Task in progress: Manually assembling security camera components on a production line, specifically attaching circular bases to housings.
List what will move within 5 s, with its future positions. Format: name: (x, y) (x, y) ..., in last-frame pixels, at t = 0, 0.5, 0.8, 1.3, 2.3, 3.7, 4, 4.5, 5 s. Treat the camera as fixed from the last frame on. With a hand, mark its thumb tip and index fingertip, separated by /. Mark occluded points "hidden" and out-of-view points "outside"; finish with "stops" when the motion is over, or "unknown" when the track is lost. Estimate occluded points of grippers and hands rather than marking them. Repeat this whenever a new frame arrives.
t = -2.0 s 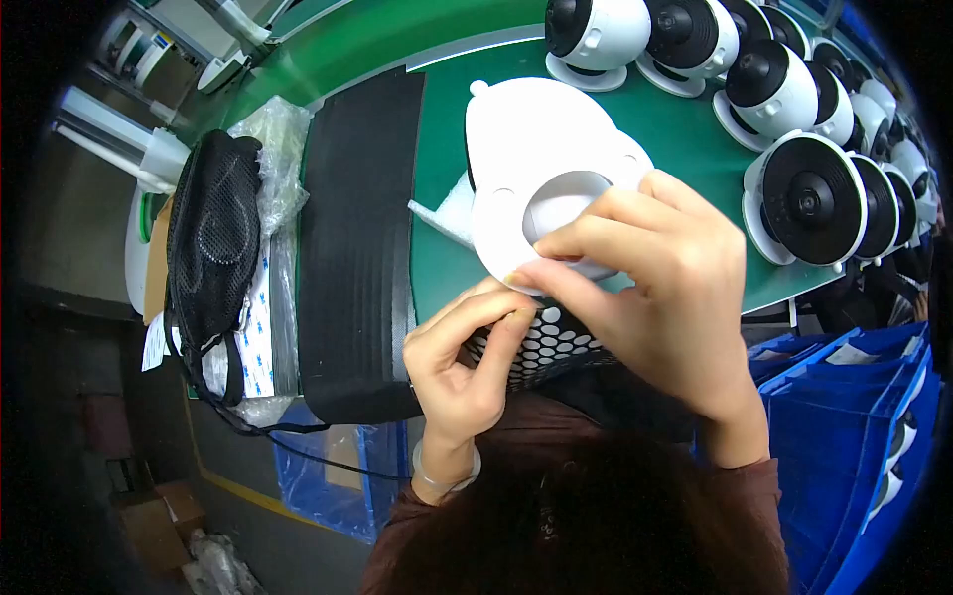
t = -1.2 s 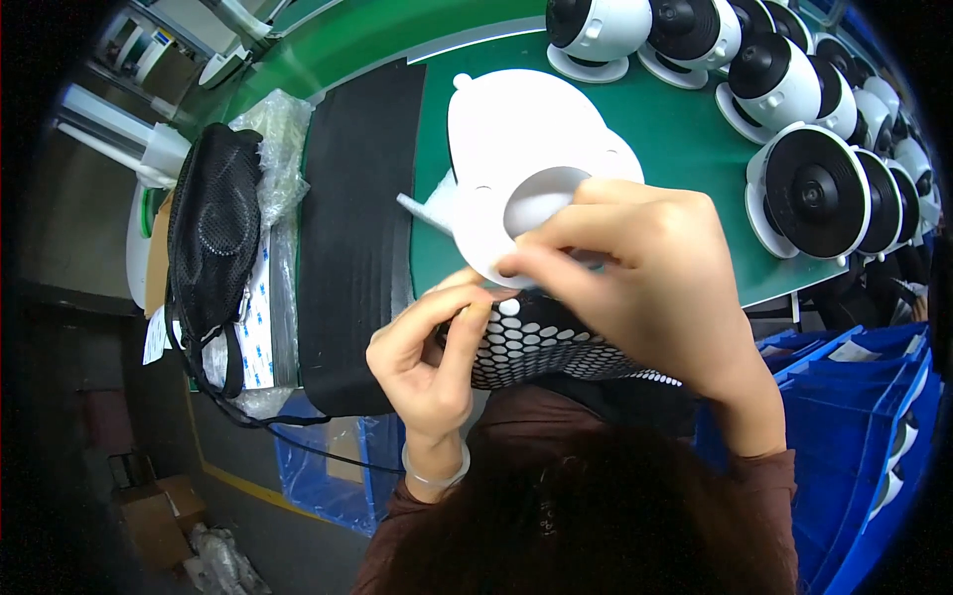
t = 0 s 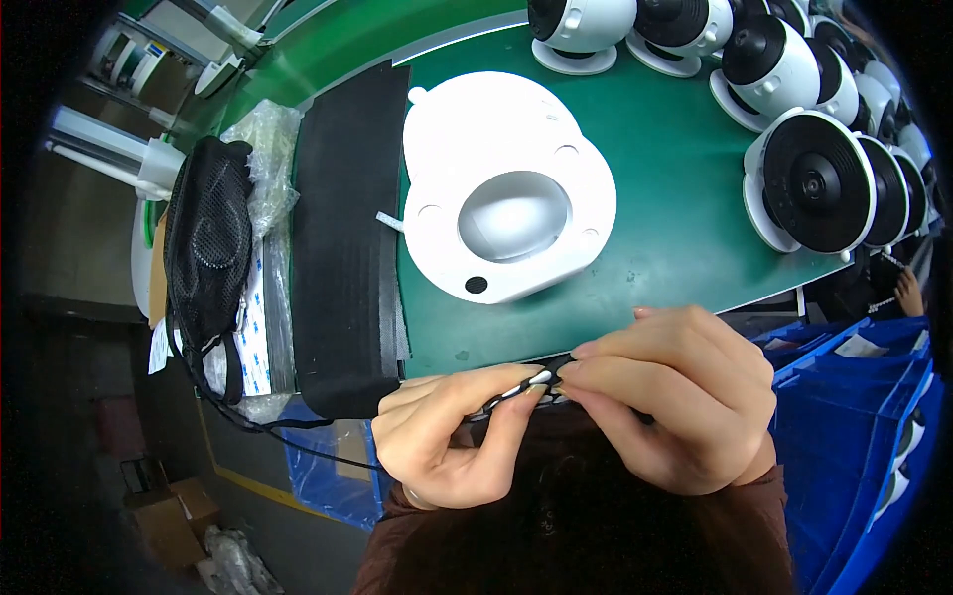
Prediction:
black sheet with white dots: (533, 385) (536, 392) (542, 385) (552, 346) (549, 338) (541, 397) (528, 398) (530, 381) (552, 416)
small black round pad: (560, 361) (560, 365) (564, 357) (628, 248) (588, 246) (578, 247) stops
left hand: (526, 383)/(522, 366) (521, 383)/(518, 364) (524, 372)/(520, 359) (494, 327)/(489, 307) (509, 325)/(502, 302) (521, 391)/(512, 375) (484, 370)/(484, 363) (526, 381)/(510, 341) (516, 386)/(531, 356)
right hand: (583, 385)/(583, 371) (587, 382)/(587, 368) (588, 372)/(591, 361) (652, 246)/(656, 229) (602, 248)/(616, 234) (580, 382)/(574, 357) (565, 394)/(571, 349) (585, 394)/(580, 347) (586, 405)/(592, 362)

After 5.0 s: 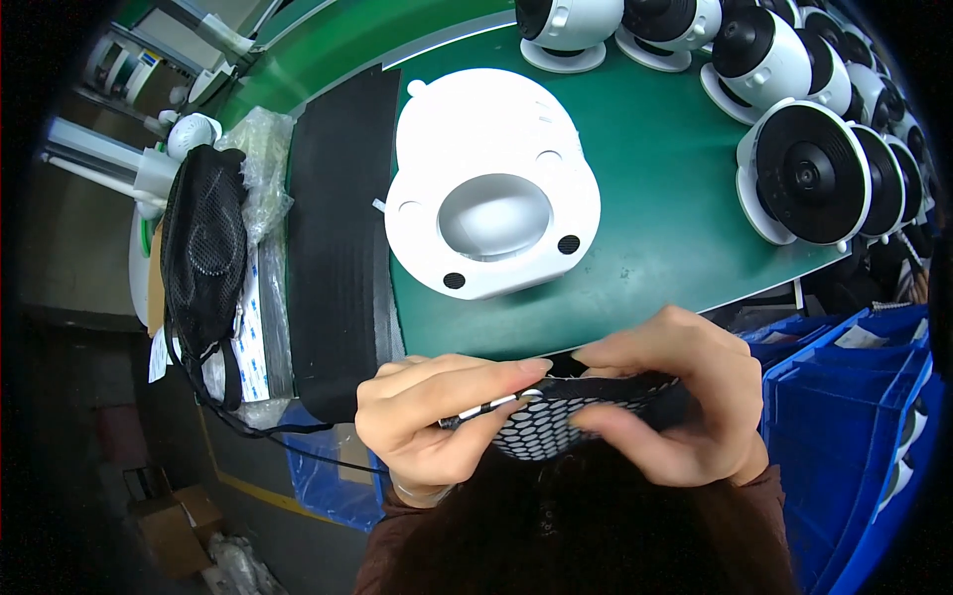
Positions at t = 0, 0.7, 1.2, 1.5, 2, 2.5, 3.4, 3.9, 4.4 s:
white round device with black face: (490, 180) (490, 180) (490, 180) (490, 180) (510, 173) (509, 177) (502, 179) stops
black sheet with white dots: (548, 416) (554, 420) (542, 423) (533, 408) (568, 389) (563, 384) (546, 415) (539, 427) (525, 399)
small black round pad: hidden hidden (550, 383) (565, 393) (593, 190) (590, 184) (566, 169) stops
left hand: (512, 388)/(526, 357) (526, 382)/(528, 364) (512, 373)/(519, 355) (482, 357)/(485, 338) (486, 323)/(480, 297) (491, 323)/(485, 296) (489, 383)/(487, 354) (501, 380)/(502, 362) (480, 349)/(477, 328)
right hand: (582, 405)/(588, 362) (582, 389)/(573, 371) (572, 396)/(576, 380) (602, 369)/(612, 350) (606, 180)/(610, 165) (599, 180)/(608, 167) (571, 390)/(556, 357) (559, 385)/(564, 367) (560, 367)/(582, 352)

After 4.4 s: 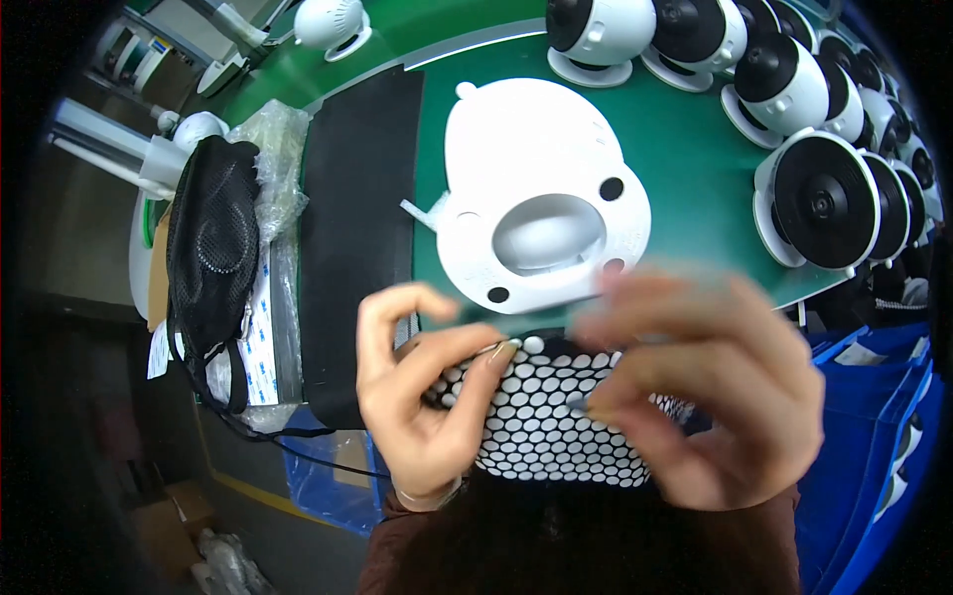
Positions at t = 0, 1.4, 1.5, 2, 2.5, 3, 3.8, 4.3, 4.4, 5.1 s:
white round device with black face: (539, 193) (483, 170) (447, 142) (261, 53) (357, 9) outside stops
white round device with black face: (198, 131) (198, 131) (198, 131) (198, 131) (198, 131) (183, 34) outside (538, 186) (536, 163) (525, 156)
black sheet with white dots: (557, 414) (594, 403) (587, 402) (524, 410) (504, 398) (492, 385) (535, 383) (625, 394) (635, 392) (624, 387)
left hand: (513, 362)/(511, 342) (551, 328)/(547, 302) (536, 328)/(527, 299) (399, 340)/(403, 320) (421, 359)/(421, 340) (432, 346)/(432, 333) (414, 339)/(417, 327) (531, 364)/(530, 353) (538, 352)/(539, 339) (526, 336)/(525, 324)
right hand: (608, 385)/(634, 371) (542, 207)/(519, 178) (527, 218)/(516, 191) (311, 46)/(314, 36) (406, 61)/(405, 58) (289, 84)/(265, 63) (280, 11)/(305, 17) (554, 100)/(549, 141) (543, 72)/(537, 141) (569, 113)/(558, 55)

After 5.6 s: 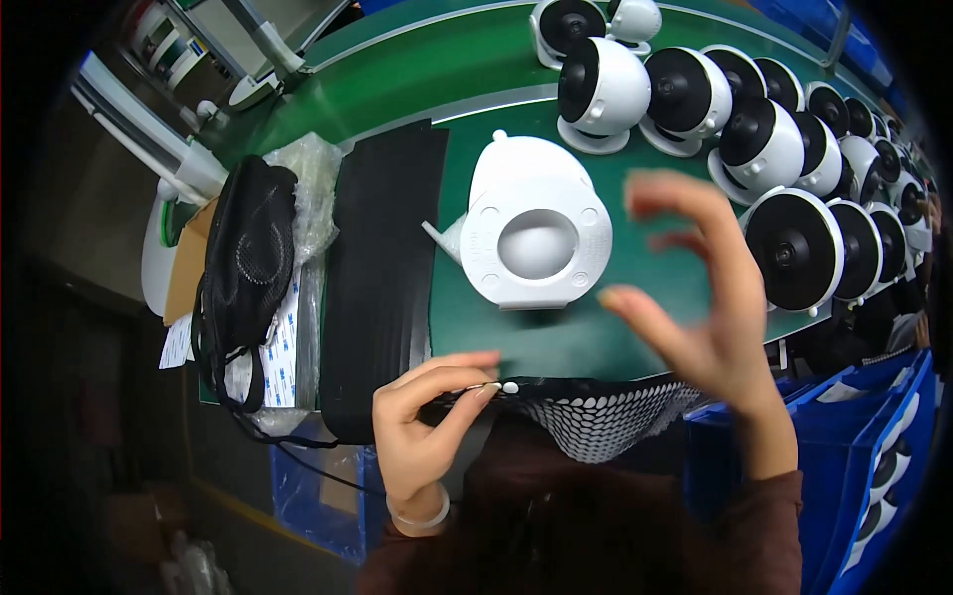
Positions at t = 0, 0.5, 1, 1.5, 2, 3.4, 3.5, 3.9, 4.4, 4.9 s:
black sheet with white dots: (596, 416) (579, 452) (579, 445) (561, 420) (576, 397) (579, 440) (580, 440) (583, 446) (594, 411) (591, 400)
small black round pad: hidden hidden (566, 399) (575, 412) (518, 285) (496, 284) stops
small black round pad: hidden hidden hidden hidden hidden hidden hidden (575, 392) (621, 300) (592, 284)
left hand: (491, 393)/(492, 376) (524, 415)/(539, 384) (535, 400)/(547, 388) (511, 367)/(512, 353) (538, 333)/(539, 316) (525, 397)/(536, 382) (531, 395)/(542, 382) (545, 393)/(559, 383) (514, 352)/(519, 336) (527, 338)/(528, 322)
right hand: (595, 329)/(618, 202) (585, 408)/(580, 386) (589, 404)/(590, 386) (595, 399)/(594, 385) (545, 282)/(544, 269) (583, 403)/(582, 381) (585, 403)/(585, 384) (598, 402)/(603, 385) (639, 309)/(637, 296) (607, 287)/(611, 275)

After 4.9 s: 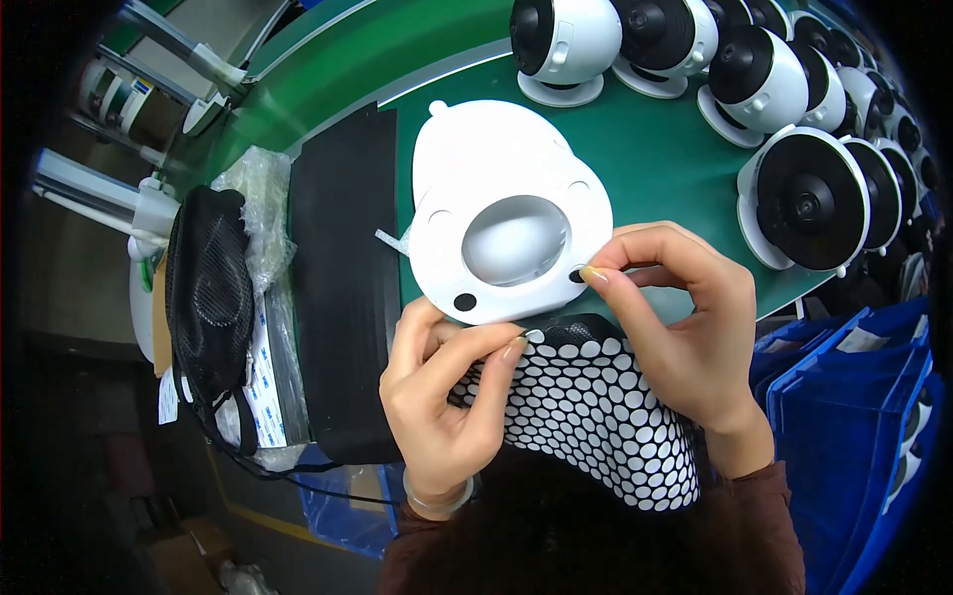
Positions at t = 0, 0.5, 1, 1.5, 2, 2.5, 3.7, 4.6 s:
black sheet with white dots: (593, 409) (600, 438) (587, 461) (591, 459) (584, 457) (604, 422) (594, 410) (596, 469)
small black round pad: (576, 275) (593, 253) stops
small black round pad: hidden hidden hidden (575, 389) (570, 386) (624, 190) (574, 186) (558, 176)
left hand: (510, 345)/(507, 329) (490, 408)/(488, 385) (529, 422)/(538, 404) (543, 392)/(549, 389) (535, 389)/(538, 384) (506, 346)/(507, 331) (506, 334)/(502, 318) (537, 413)/(541, 402)
right hand: (596, 275)/(600, 260) (635, 276)/(627, 252) (600, 415)/(595, 386) (602, 392)/(608, 380) (591, 394)/(598, 379) (641, 197)/(635, 185) (590, 173)/(609, 168) (583, 422)/(581, 393)

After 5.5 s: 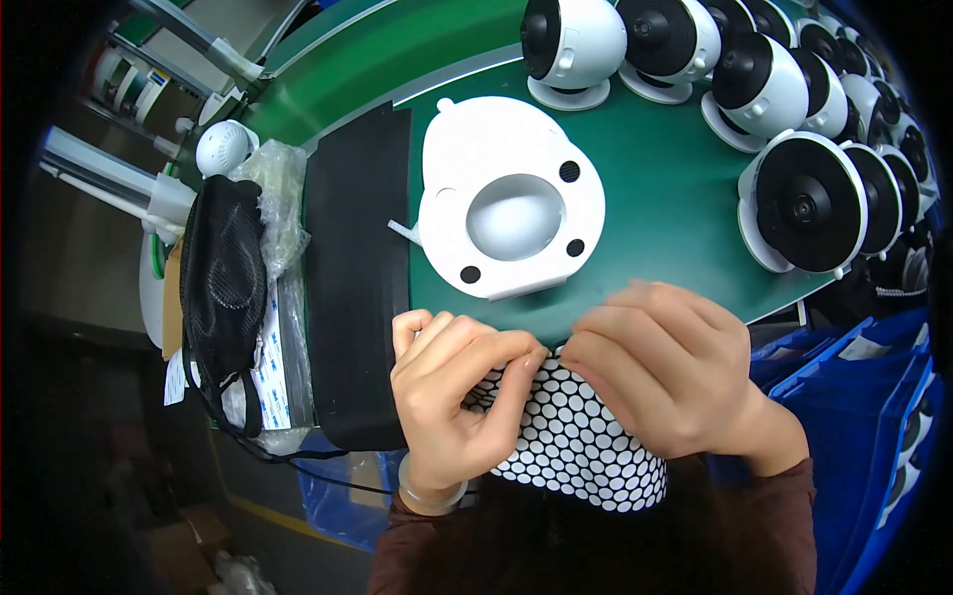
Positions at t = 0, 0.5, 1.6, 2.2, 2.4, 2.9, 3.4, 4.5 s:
white round device with black face: (509, 195) (509, 195) (515, 181) (368, 39) (382, 38) (423, 19) (443, 9) outside
white round device with black face: (225, 149) (225, 149) (225, 149) (225, 149) (225, 149) (225, 149) (225, 149) (462, 167)
black sheet with white dots: (573, 434) (581, 417) (573, 392) (549, 408) (536, 382) (527, 392) (529, 381) (600, 404)
small black round pad: (560, 351) hidden (482, 185) hidden hidden hidden hidden hidden
left hand: (527, 351)/(529, 352) (501, 346)/(499, 331) (513, 301)/(509, 290) (461, 357)/(457, 349) (469, 359)/(462, 349) (465, 359)/(459, 350) (463, 354)/(457, 342) (468, 336)/(462, 331)
right hand: (589, 360)/(588, 337) (594, 265)/(604, 255) (493, 182)/(473, 137) (385, 50)/(381, 48) (433, 42)/(429, 41) (448, 67)/(450, 66) (434, 35)/outside (440, 83)/(483, 121)

